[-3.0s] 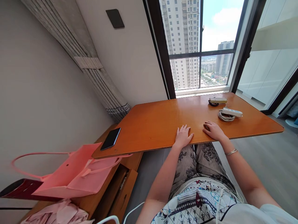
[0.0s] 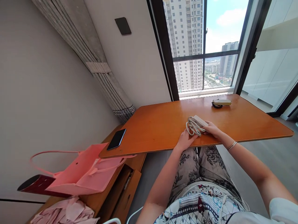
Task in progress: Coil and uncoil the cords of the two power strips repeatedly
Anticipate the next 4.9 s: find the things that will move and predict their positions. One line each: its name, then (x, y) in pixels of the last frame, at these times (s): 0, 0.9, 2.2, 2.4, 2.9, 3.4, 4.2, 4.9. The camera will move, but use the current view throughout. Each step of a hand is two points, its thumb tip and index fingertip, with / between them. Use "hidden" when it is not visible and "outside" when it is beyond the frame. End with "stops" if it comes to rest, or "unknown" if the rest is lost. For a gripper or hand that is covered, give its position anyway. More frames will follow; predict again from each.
white power strip with white cord: (199, 123) (218, 114) (249, 116) (250, 120) (253, 121) stops
left hand: (197, 135)/(195, 127) (173, 126)/(171, 124) (146, 114)/(154, 116) (142, 113)/(151, 114) (148, 105)/(154, 108) (154, 102)/(157, 104) (190, 137)/(190, 117) (161, 112)/(154, 106)
right hand: (199, 127)/(198, 124) (214, 117)/(216, 116) (248, 121)/(250, 116) (250, 123)/(251, 119) (221, 123)/(219, 119) (171, 159)/(168, 154) (195, 113)/(197, 111) (198, 130)/(195, 123)

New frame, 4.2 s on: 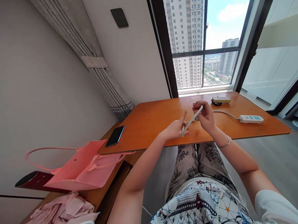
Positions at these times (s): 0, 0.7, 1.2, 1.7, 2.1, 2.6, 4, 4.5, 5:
white power strip with white cord: (251, 119) (251, 119) (251, 119) (251, 119) (251, 119) (251, 119) (256, 114) stops
left hand: (189, 134)/(189, 114) (159, 109)/(152, 103) (151, 115)/(145, 113) (151, 119)/(141, 116) (164, 122)/(165, 118) (154, 112)/(158, 114) (154, 126)/(148, 133) (156, 129)/(151, 131) (156, 130)/(153, 129)
right hand: (195, 110)/(197, 108) (197, 127)/(194, 120) (199, 132)/(197, 127) (198, 132)/(197, 127) (198, 132)/(197, 127) (198, 132)/(197, 127) (236, 115)/(237, 117) stops

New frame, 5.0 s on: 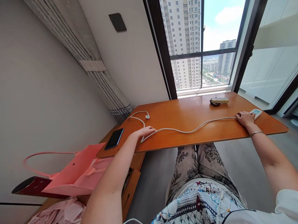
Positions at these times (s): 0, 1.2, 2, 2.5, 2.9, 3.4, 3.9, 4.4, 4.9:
cream power strip with black cord: (219, 100) (219, 100) (219, 100) (219, 100) (219, 106) (208, 110) (203, 113) (206, 111) (216, 117)
left hand: (155, 131)/(152, 131) (140, 130)/(140, 131) (180, 123)/(180, 122) (182, 126)/(183, 125) (182, 126)/(184, 125) (187, 125)/(186, 118) (192, 122)/(190, 122) (179, 116)/(178, 119) (171, 111)/(170, 116)
right hand: (237, 114)/(237, 116) (236, 112)/(239, 114) (211, 109)/(214, 105) (211, 109)/(214, 107) (209, 108)/(210, 107) (193, 110)/(193, 113) (202, 117)/(199, 108) (207, 115)/(204, 108) (217, 121)/(214, 113)

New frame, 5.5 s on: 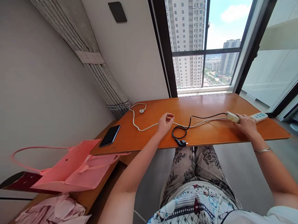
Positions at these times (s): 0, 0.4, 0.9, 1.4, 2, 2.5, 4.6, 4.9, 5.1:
white power strip with white cord: (259, 116) (259, 116) (259, 116) (259, 116) (259, 116) (259, 116) (208, 118) hidden hidden
cream power strip with black cord: (236, 119) (245, 123) (264, 123) (270, 127) (275, 126) (273, 125) (222, 128) (218, 127) (209, 128)
left hand: (173, 118)/(173, 117) (176, 143)/(183, 141) unknown
right hand: (234, 121)/(235, 114) (244, 125)/(245, 118) (261, 124)/(266, 118) (274, 125)/(268, 122) (260, 117)/(257, 116) (196, 136)/(193, 121) outside unknown

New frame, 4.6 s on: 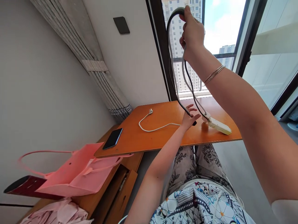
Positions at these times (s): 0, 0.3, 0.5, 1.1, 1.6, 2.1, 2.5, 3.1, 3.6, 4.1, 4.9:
white power strip with white cord: (206, 118) hidden hidden hidden hidden (187, 127) (188, 129) (185, 126) (191, 128) (198, 130) hidden
cream power strip with black cord: (220, 126) (216, 127) (207, 128) (196, 129) (197, 130) (192, 143) (186, 146) (186, 141) (193, 144) (194, 147) (191, 150)
left hand: (200, 112)/(193, 105) (203, 108)/(202, 111) (193, 108)/(193, 114) (185, 116)/(183, 118) (188, 119)/(185, 119) (191, 121)/(188, 120) (187, 120)/(182, 124) (173, 102)/(176, 112) (188, 105)/(193, 120) (192, 120)/(193, 121) (199, 125)/(195, 127)

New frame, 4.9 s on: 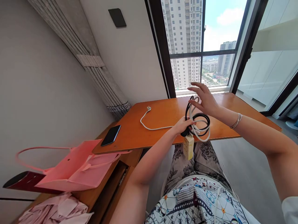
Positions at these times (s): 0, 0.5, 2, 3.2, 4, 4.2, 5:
cream power strip with black cord: (189, 147) (187, 141) (198, 138) (199, 143) (196, 139) (197, 138) (202, 132)
left hand: (197, 122)/(193, 125) (190, 118)/(187, 120) (191, 116)/(191, 116) (209, 124)/(205, 104) (205, 120)/(200, 99) (202, 118)/(197, 100) (170, 117)/(169, 114)
right hand: (188, 100)/(188, 94) (194, 119)/(188, 107) (196, 112)/(194, 105) (200, 103)/(198, 102) (204, 92)/(204, 91) (207, 89)/(205, 88) (203, 76)/(199, 74)

